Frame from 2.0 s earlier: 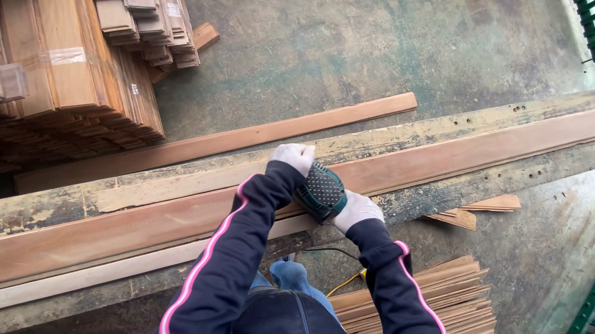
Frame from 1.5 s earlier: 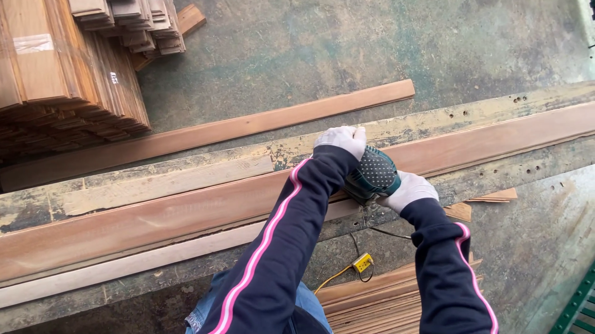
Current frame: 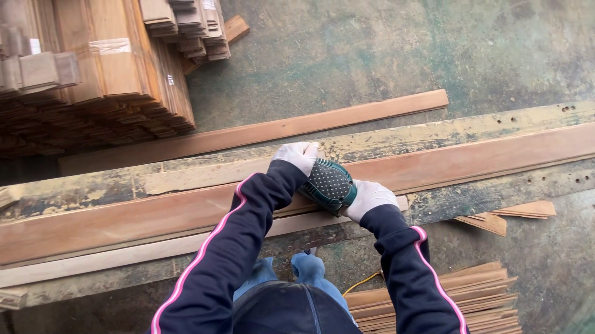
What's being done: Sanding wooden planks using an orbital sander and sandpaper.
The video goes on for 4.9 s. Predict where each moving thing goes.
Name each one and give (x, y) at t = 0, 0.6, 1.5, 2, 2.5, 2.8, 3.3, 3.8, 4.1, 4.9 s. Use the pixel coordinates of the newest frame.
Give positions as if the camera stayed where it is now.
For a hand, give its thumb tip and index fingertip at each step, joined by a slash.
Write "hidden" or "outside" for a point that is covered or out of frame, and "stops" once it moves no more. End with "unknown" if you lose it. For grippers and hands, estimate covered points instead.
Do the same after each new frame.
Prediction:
teal electric orbital sander: (328, 184) (303, 195) (209, 207) (288, 199) (323, 200) (275, 205) (194, 221) (152, 226) (233, 204) (367, 184)
left hand: (316, 143)/(315, 150) (292, 148)/(291, 158) (191, 166)/(197, 175) (272, 156)/(274, 167) (299, 158)/(302, 167) (251, 166)/(257, 173) (165, 183)/(178, 192) (128, 190)/(140, 201) (212, 165)/(218, 173) (347, 140)/(347, 150)
right hand: (339, 211)/(347, 194) (307, 219)/(320, 206) (231, 227)/(237, 212) (294, 225)/(307, 210) (332, 229)/(342, 210) (286, 231)/(299, 214) (205, 243)/(218, 224) (186, 243)/(190, 230) (241, 226)/(253, 212) (372, 210)/(382, 193)

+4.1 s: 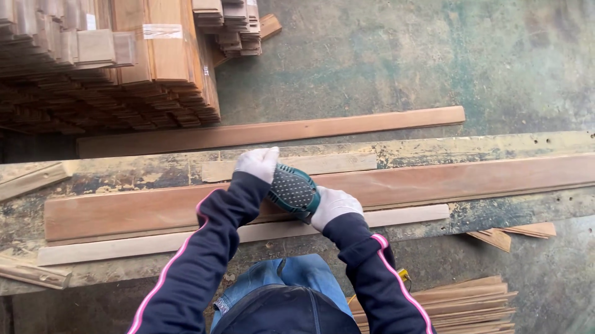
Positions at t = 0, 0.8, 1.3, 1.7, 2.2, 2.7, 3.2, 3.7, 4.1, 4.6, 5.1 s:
teal electric orbital sander: (293, 190) (419, 179) (409, 178) (354, 181) (347, 182) (362, 187) (308, 188) (358, 188) (332, 195) (269, 206) (191, 212)
left hand: (274, 150)/(274, 159) (407, 135)/(401, 145) (387, 148)/(383, 158) (323, 156)/(324, 169) (314, 160)/(315, 171) (327, 165)/(330, 175) (272, 164)/(277, 174) (330, 166)/(325, 178) (301, 174)/(303, 183) (231, 183)/(239, 191) (150, 188)/(166, 198)
right hand: (305, 211)/(313, 198) (422, 205)/(430, 189) (423, 200)/(425, 183) (374, 197)/(374, 179) (370, 197)/(366, 180) (381, 203)/(383, 186) (333, 203)/(328, 186) (377, 204)/(376, 186) (353, 211)/(353, 192) (291, 221)/(291, 201) (216, 228)/(217, 210)

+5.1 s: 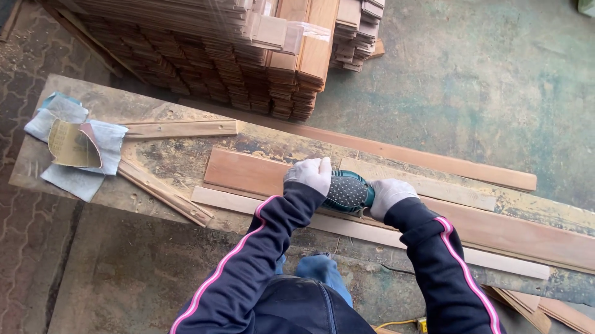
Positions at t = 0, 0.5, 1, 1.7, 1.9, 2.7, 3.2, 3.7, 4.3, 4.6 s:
teal electric orbital sander: (348, 191) (292, 175) (230, 157) (272, 182) (303, 187) (389, 206) (380, 203) (347, 195) (306, 185) (290, 180)
left hand: (327, 159)/(326, 171) (270, 140)/(273, 155) (203, 121)/(209, 143) (245, 148)/(251, 168) (275, 153)/(281, 168) (367, 173)/(366, 183) (357, 170)/(356, 182) (322, 160)/(323, 172) (298, 145)/(295, 157) (284, 141)/(282, 153)
right hand: (366, 212)/(366, 197) (309, 193)/(313, 180) (256, 173)/(261, 164) (299, 194)/(298, 183) (324, 202)/(322, 188) (403, 229)/(407, 214) (394, 226)/(397, 210) (360, 219)/(365, 203) (313, 210)/(326, 200) (299, 204)/(310, 192)

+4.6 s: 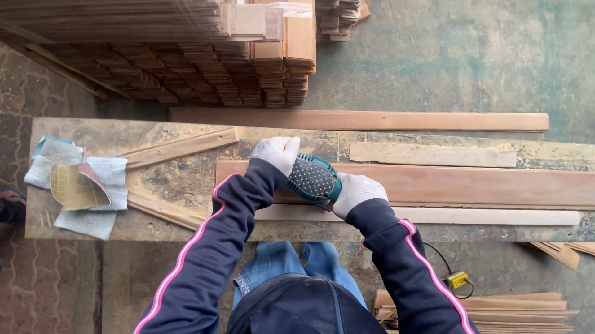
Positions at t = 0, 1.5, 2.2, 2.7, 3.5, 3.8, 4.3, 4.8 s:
teal electric orbital sander: (312, 179) (242, 173) (234, 179) (406, 173) (442, 167) (438, 172) (421, 174) (401, 172)
left hand: (298, 140)/(297, 152) (226, 134)/(232, 147) (220, 143)/(223, 155) (405, 132)/(383, 150) (424, 128)/(411, 140) (423, 132)/(411, 144) (408, 136)/(397, 144) (391, 129)/(378, 140)
right hand: (328, 202)/(335, 187) (263, 196)/(270, 185) (273, 202)/(276, 191) (426, 190)/(428, 182) (455, 191)/(456, 174) (450, 196)/(452, 178) (433, 197)/(438, 183) (412, 198)/(420, 183)

